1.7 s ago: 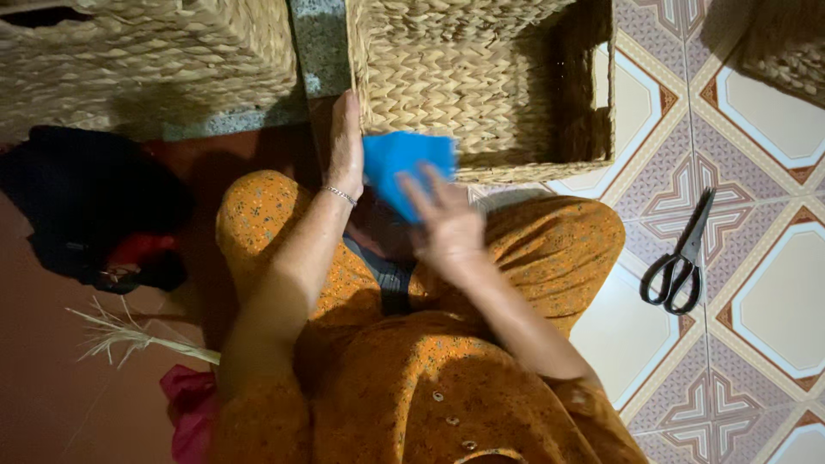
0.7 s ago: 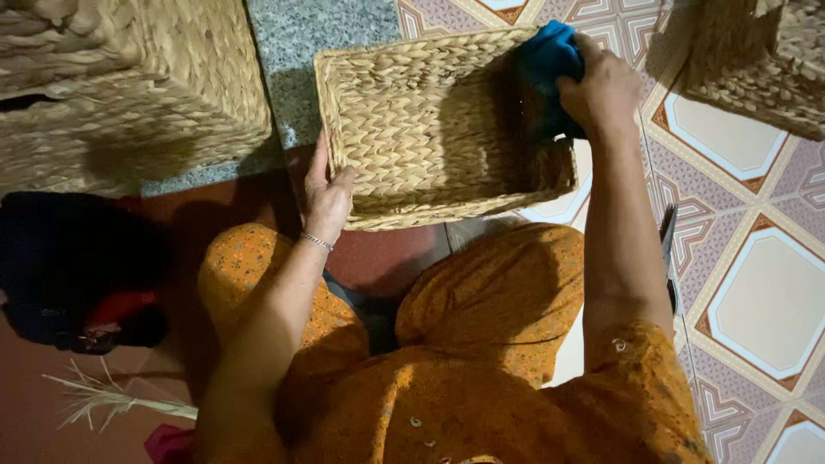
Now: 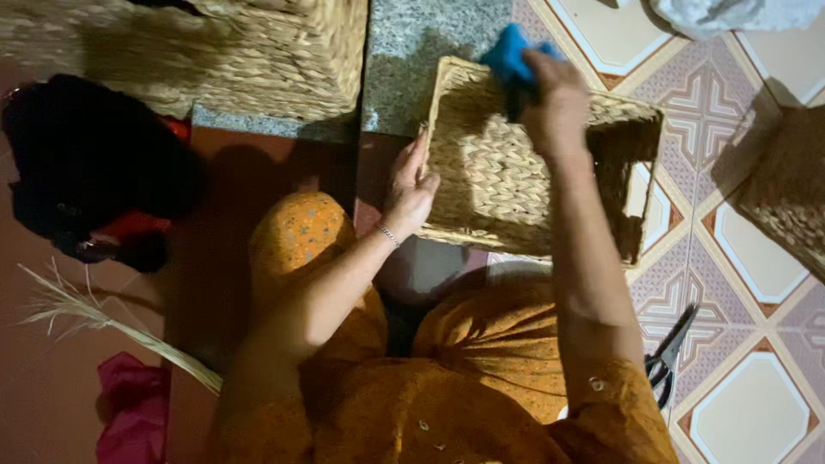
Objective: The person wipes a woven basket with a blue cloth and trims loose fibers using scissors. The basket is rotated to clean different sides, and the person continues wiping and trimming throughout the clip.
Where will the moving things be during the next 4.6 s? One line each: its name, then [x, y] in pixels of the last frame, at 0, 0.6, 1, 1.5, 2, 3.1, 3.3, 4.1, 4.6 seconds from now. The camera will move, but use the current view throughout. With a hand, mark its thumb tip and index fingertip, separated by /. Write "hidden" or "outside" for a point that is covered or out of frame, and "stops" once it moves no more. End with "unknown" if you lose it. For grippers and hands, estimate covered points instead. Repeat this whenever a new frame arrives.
small rectangular woven basket: [539, 161] [538, 160] [532, 160] [545, 156] [528, 166] [518, 171] [512, 167] [520, 173] [522, 172]
blue cloth: [518, 70] [556, 86] [579, 94] [417, 173] [537, 243] [585, 266] [659, 233] [619, 136] [659, 223]
left hand: [434, 177]/[426, 132] [440, 173]/[429, 131] [409, 144]/[404, 124] [381, 142]/[409, 140] [434, 167]/[436, 152] [425, 180]/[412, 135] [422, 173]/[414, 136] [422, 173]/[421, 142] [424, 171]/[413, 139]
right hand: [522, 86]/[525, 53] [594, 99]/[572, 64] [595, 93]/[600, 62] [431, 227]/[408, 178] [554, 282]/[535, 252] [604, 295]/[606, 263] [643, 257]/[677, 230] [615, 163]/[647, 117] [665, 236]/[677, 193]

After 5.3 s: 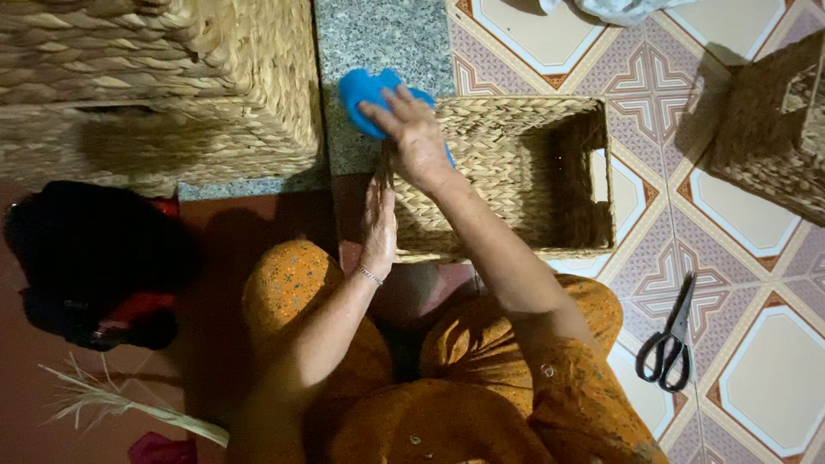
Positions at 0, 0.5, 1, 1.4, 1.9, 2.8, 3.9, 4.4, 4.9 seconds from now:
small rectangular woven basket: [500, 178] [489, 178] [486, 178] [492, 141] [506, 170] [519, 177] [522, 169] [520, 170] [519, 160]
blue cloth: [376, 103] [581, 105] [602, 173] [607, 160] [584, 235] [477, 248] [420, 274] [430, 273] [441, 271]
left hand: [387, 189]/[378, 172] [389, 191]/[384, 172] [404, 217]/[394, 173] [413, 218]/[370, 163] [355, 200]/[334, 159] [423, 188]/[403, 141] [414, 185]/[401, 138] [402, 171]/[370, 119] [404, 165]/[373, 118]
right hand: [388, 142]/[367, 104] [604, 130]/[589, 94] [608, 186]/[622, 167] [599, 183]/[640, 147] [580, 238]/[615, 217] [436, 207]/[450, 188] [413, 240]/[415, 206] [521, 185]/[527, 178] [435, 260]/[442, 232]

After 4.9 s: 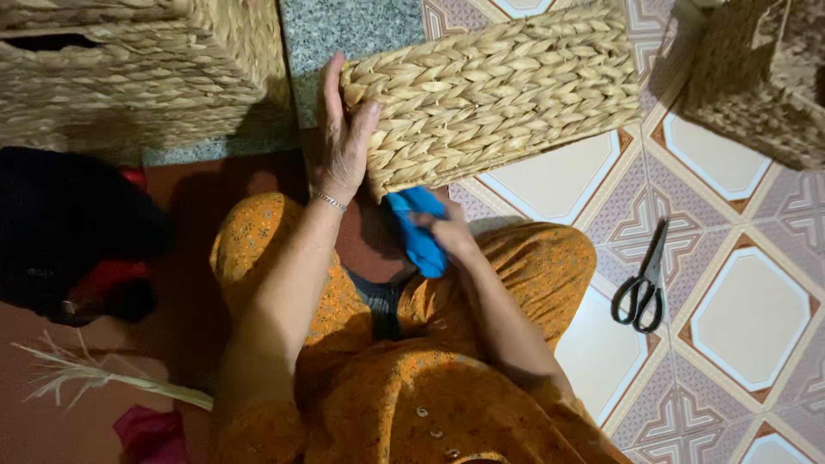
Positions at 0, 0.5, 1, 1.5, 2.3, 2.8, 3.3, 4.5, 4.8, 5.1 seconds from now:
blue cloth: [419, 227] [685, 91] [363, 116] [630, 66] [606, 160] [576, 97] [401, 131] [526, 46] [526, 61] [371, 120]
left hand: [371, 104]/[337, 56] [367, 98]/[336, 59] [364, 100]/[338, 60] [361, 101]/[335, 69] [408, 167]/[404, 108] [435, 203]/[391, 121] [433, 197]/[385, 143] [445, 200]/[383, 133] [446, 203]/[380, 137] [435, 197]/[416, 149]
right hand: [412, 215]/[420, 187] [658, 130]/[709, 72] [399, 168]/[374, 122] [654, 84]/[666, 44] [605, 143]/[617, 122] [553, 149]/[593, 109] [425, 168]/[407, 131] [516, 66]/[539, 48] [532, 73]/[549, 49] [402, 159]/[382, 116]

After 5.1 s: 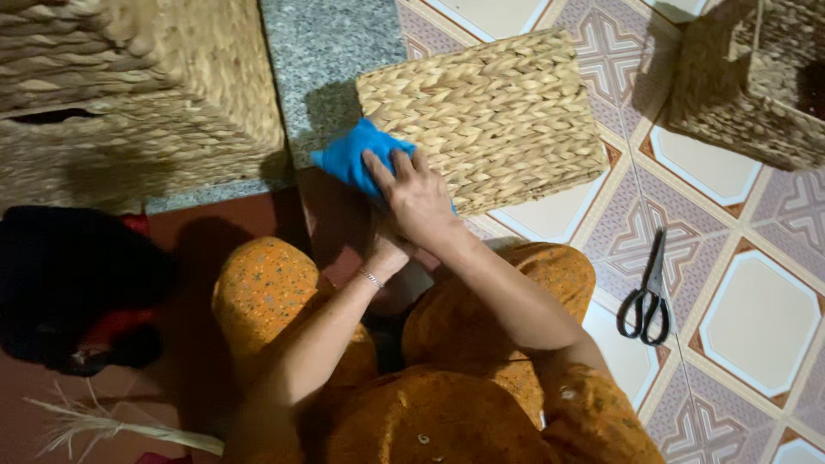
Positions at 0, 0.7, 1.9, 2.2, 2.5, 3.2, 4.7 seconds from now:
small rectangular woven basket: [480, 126] [477, 127] [456, 96] [468, 114] [480, 127] [486, 123] [471, 128]
blue cloth: [361, 157] [414, 193] [587, 155] [572, 192] [745, 152] [350, 159] [587, 76]
left hand: [431, 224]/[408, 179] [416, 227]/[369, 186] [388, 172]/[323, 114] [378, 202]/[311, 172] [408, 216]/[359, 155] [411, 210]/[380, 172] [417, 210]/[405, 179]
right hand: [394, 192]/[371, 154] [430, 234]/[427, 188] [568, 171]/[597, 140] [565, 183]/[591, 158] [712, 171]/[760, 161] [395, 190]/[372, 155] [603, 108]/[621, 68]

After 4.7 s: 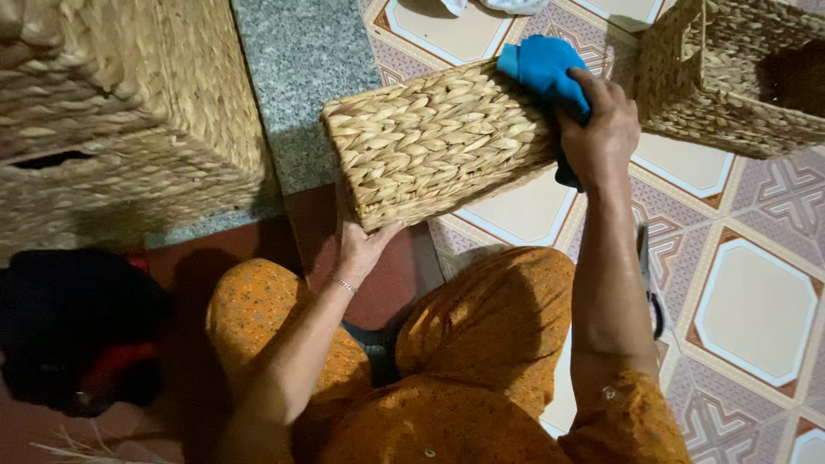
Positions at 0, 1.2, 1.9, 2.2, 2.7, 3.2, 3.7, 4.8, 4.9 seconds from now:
small rectangular woven basket: [449, 142] [609, 121] [586, 124] [534, 109] [484, 144] [444, 157] [426, 171] [427, 165] [431, 165]
blue cloth: [548, 84] [741, 67] [737, 76] [667, 114] [622, 136] [595, 169] [565, 185] [523, 197] [497, 218]
left hand: [405, 223]/[391, 195] [532, 124]/[493, 87] [502, 121]/[458, 80] [424, 125]/[400, 93] [326, 141]/[336, 132] [282, 153]/[316, 132] [338, 197]/[336, 186] [340, 192]/[347, 188] [339, 195]/[347, 192]
right hand: [567, 112]/[577, 74] [765, 119]/[801, 69] [763, 125]/[781, 80] [656, 138]/[684, 100] [627, 154]/[652, 130] [585, 179]/[593, 159] [563, 191]/[570, 173] [539, 249]/[536, 200] [496, 262]/[493, 210]

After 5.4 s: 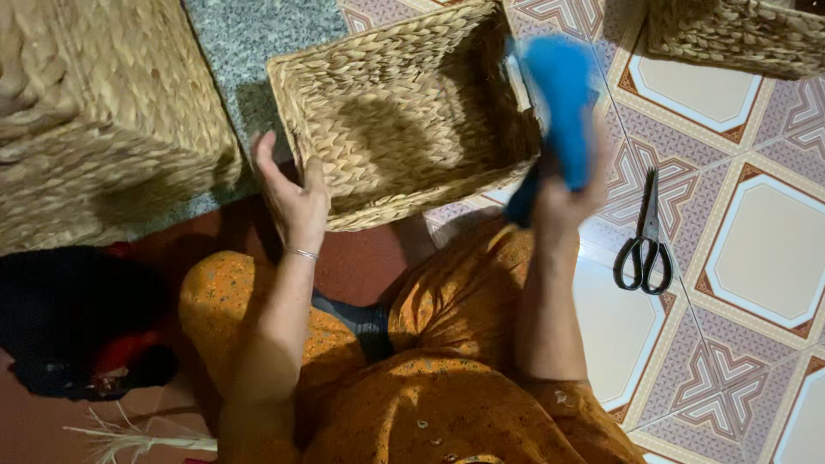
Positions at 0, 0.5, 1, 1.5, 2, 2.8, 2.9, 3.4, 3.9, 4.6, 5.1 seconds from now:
small rectangular woven basket: [406, 116] [400, 114] [397, 119] [400, 122] [419, 107] [425, 100] [429, 98] [420, 98] [406, 113] [364, 123] outside
blue cloth: [557, 113] [544, 119] [541, 127] [545, 124] outside [287, 64] [292, 92] [363, 200] [575, 127] [527, 189] [519, 133]
left hand: [315, 162]/[277, 138] [459, 66]/[451, 36] [490, 41]/[490, 40] [263, 63]/[258, 45] [344, 162]/[302, 124] [283, 150]/[306, 145] [273, 154]/[297, 152] [324, 148]/[303, 128] [337, 178]/[322, 150] [293, 200]/[298, 186] [442, 54]/[443, 48]
right hand: [560, 142]/[592, 111] [545, 130]/[566, 102] [538, 137]/[558, 109] [546, 136]/[563, 107] [540, 18]/outside [324, 82]/[287, 57] [323, 116]/[282, 88] [401, 224]/[361, 206] [574, 158]/[581, 120] [532, 198]/[554, 182] [533, 132]/[531, 116]

